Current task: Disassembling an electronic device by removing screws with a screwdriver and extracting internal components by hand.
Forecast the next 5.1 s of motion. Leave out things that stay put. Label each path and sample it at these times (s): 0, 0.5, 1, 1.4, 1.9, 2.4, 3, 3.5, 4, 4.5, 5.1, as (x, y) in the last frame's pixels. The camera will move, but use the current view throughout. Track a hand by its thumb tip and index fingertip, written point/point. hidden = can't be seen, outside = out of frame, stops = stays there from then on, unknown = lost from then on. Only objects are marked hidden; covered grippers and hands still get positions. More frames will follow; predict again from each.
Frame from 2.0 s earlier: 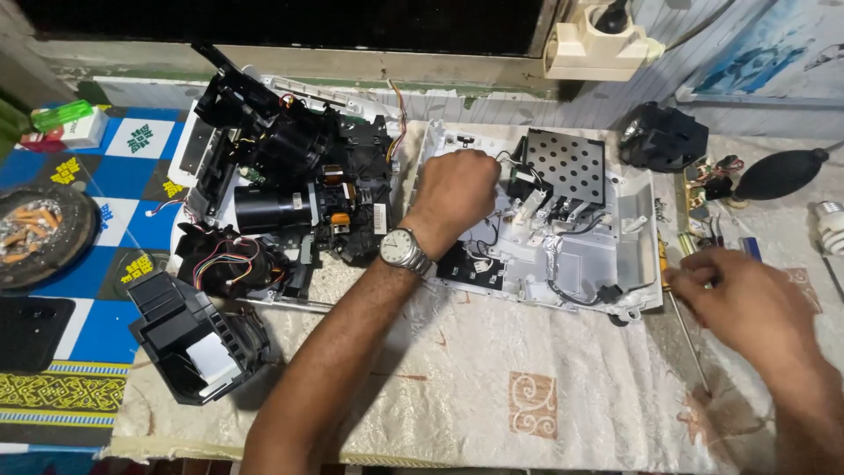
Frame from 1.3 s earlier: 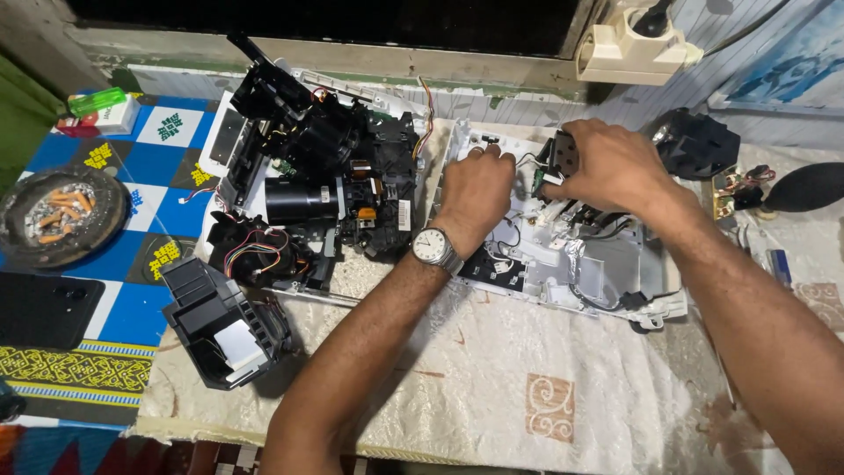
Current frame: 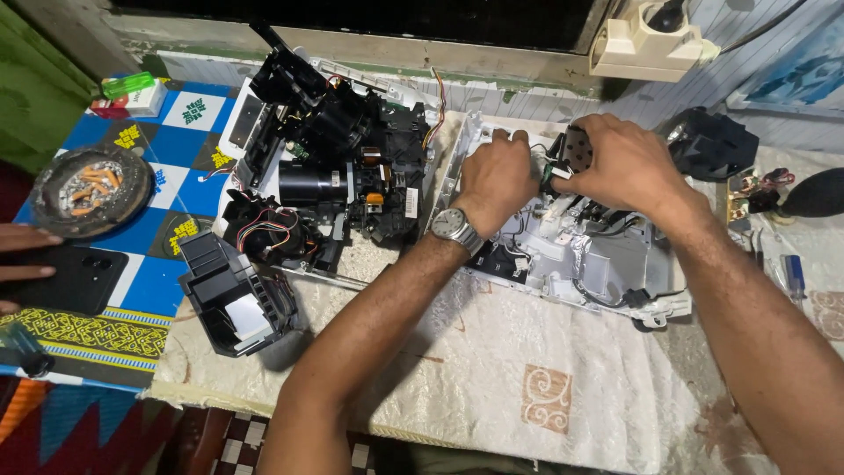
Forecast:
left hand: (525, 184)/(520, 163) (523, 160)/(524, 160) (530, 164)/(531, 158) (527, 159)/(530, 159) (529, 166)/(534, 164) (529, 169)/(534, 161) (527, 168)/(540, 163) (526, 164)/(538, 152) (533, 168)/(542, 163) (531, 171)/(534, 165) (543, 186)/(538, 169)

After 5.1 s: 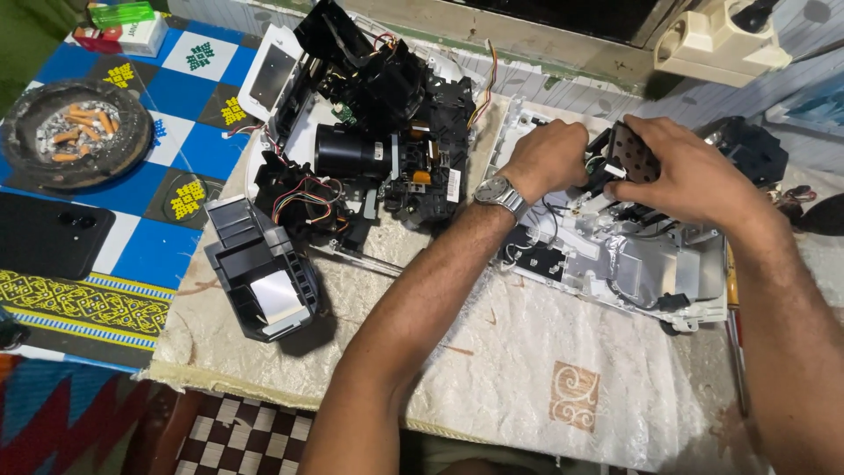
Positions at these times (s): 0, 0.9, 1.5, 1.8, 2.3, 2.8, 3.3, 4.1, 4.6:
left hand: (582, 181)/(577, 163) (573, 168)/(576, 163) (571, 160)/(575, 164) (577, 171)/(575, 168) (579, 176)/(582, 173) (563, 174)/(573, 174) (577, 161)/(576, 151) (592, 152)/(585, 151) (576, 182)/(568, 173)

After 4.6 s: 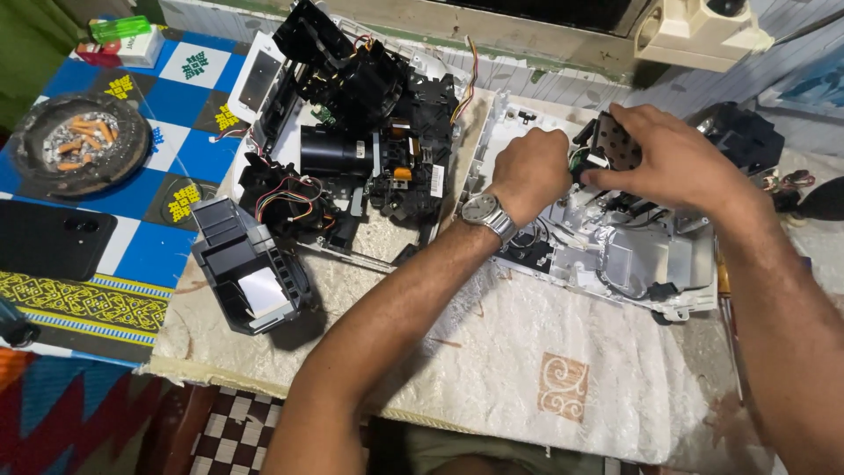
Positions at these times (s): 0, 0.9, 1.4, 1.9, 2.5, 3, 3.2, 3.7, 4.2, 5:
left hand: (563, 174)/(556, 165) (552, 183)/(566, 182) (552, 194)/(559, 184) (546, 174)/(554, 167) (561, 163)/(565, 165) (563, 172)/(559, 169) (560, 166)/(555, 166) (564, 168)/(556, 166) (565, 172)/(562, 170) (563, 169)/(550, 172)

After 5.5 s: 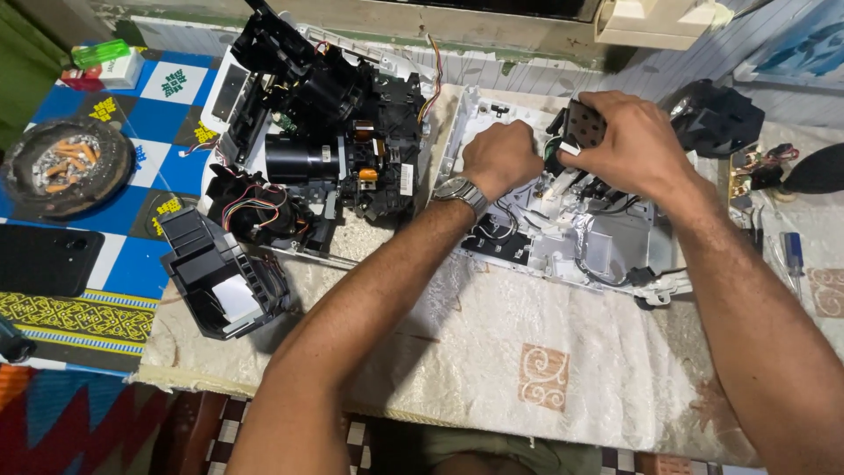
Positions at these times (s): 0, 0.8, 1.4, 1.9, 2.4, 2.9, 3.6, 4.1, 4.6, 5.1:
left hand: (536, 164)/(529, 157) (526, 175)/(536, 163) (527, 165)/(537, 170) (534, 165)/(542, 160) (534, 167)/(541, 165) (531, 173)/(541, 164) (540, 174)/(543, 160) (517, 174)/(535, 162) (537, 181)/(552, 180) (530, 189)/(540, 186)

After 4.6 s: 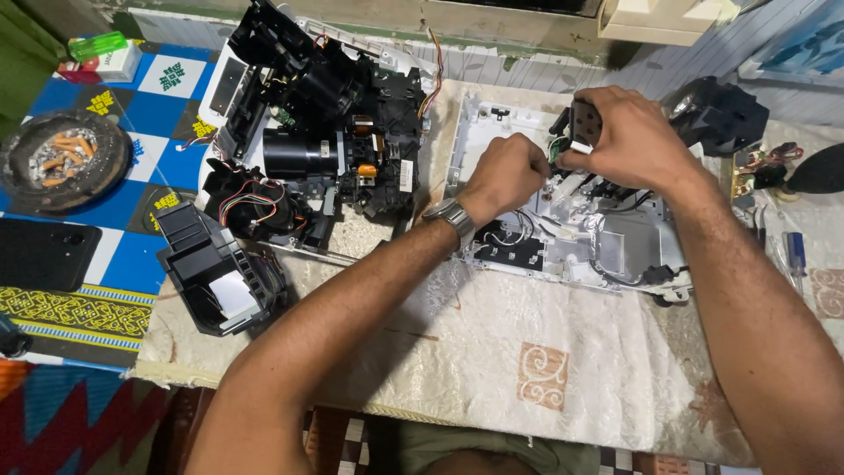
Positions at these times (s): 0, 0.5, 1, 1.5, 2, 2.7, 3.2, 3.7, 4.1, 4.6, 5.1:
left hand: (538, 179)/(554, 177) (531, 186)/(541, 183) (551, 183)/(549, 180) (546, 182)/(546, 180) (540, 168)/(538, 172) (535, 176)/(528, 185) (545, 194)/(545, 181) (536, 175)/(538, 167) (537, 176)/(534, 171) (530, 162)/(524, 172) (539, 170)/(519, 164)

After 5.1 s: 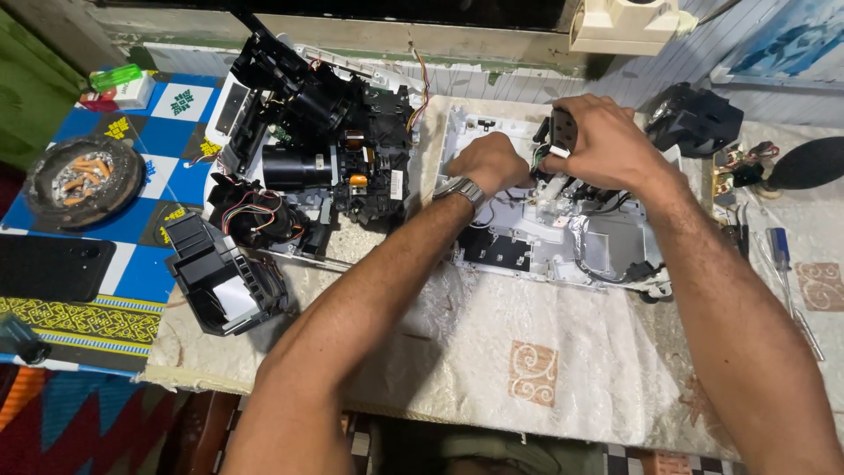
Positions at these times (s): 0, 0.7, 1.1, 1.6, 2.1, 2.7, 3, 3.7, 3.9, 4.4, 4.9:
perforated metal power supply module: (563, 133) (565, 132) (563, 133) (564, 133) (589, 136) stops
yellow-handled screwdriver: hidden hidden hidden hidden (697, 264) (707, 265) (781, 204) (726, 102) (726, 100) (711, 95) (725, 97)
left hand: (522, 175)/(505, 171) (520, 192)/(529, 182) (510, 200)/(524, 188) (514, 199)/(531, 188) (510, 211)/(518, 204) (544, 193)/(544, 199) (561, 183)/(564, 167) (609, 183)/(634, 157) (595, 180)/(623, 167) (587, 179)/(613, 172) (618, 174)/(614, 169)
right hand: (540, 169)/(559, 110) (544, 170)/(561, 108) (543, 167)/(559, 108) (539, 173)/(560, 110) (594, 169)/(595, 85) (688, 231)/(699, 210) (741, 191)/(774, 165) (678, 115)/(734, 61) (679, 116)/(734, 59) (668, 112)/(717, 61) (672, 110)/(672, 90)

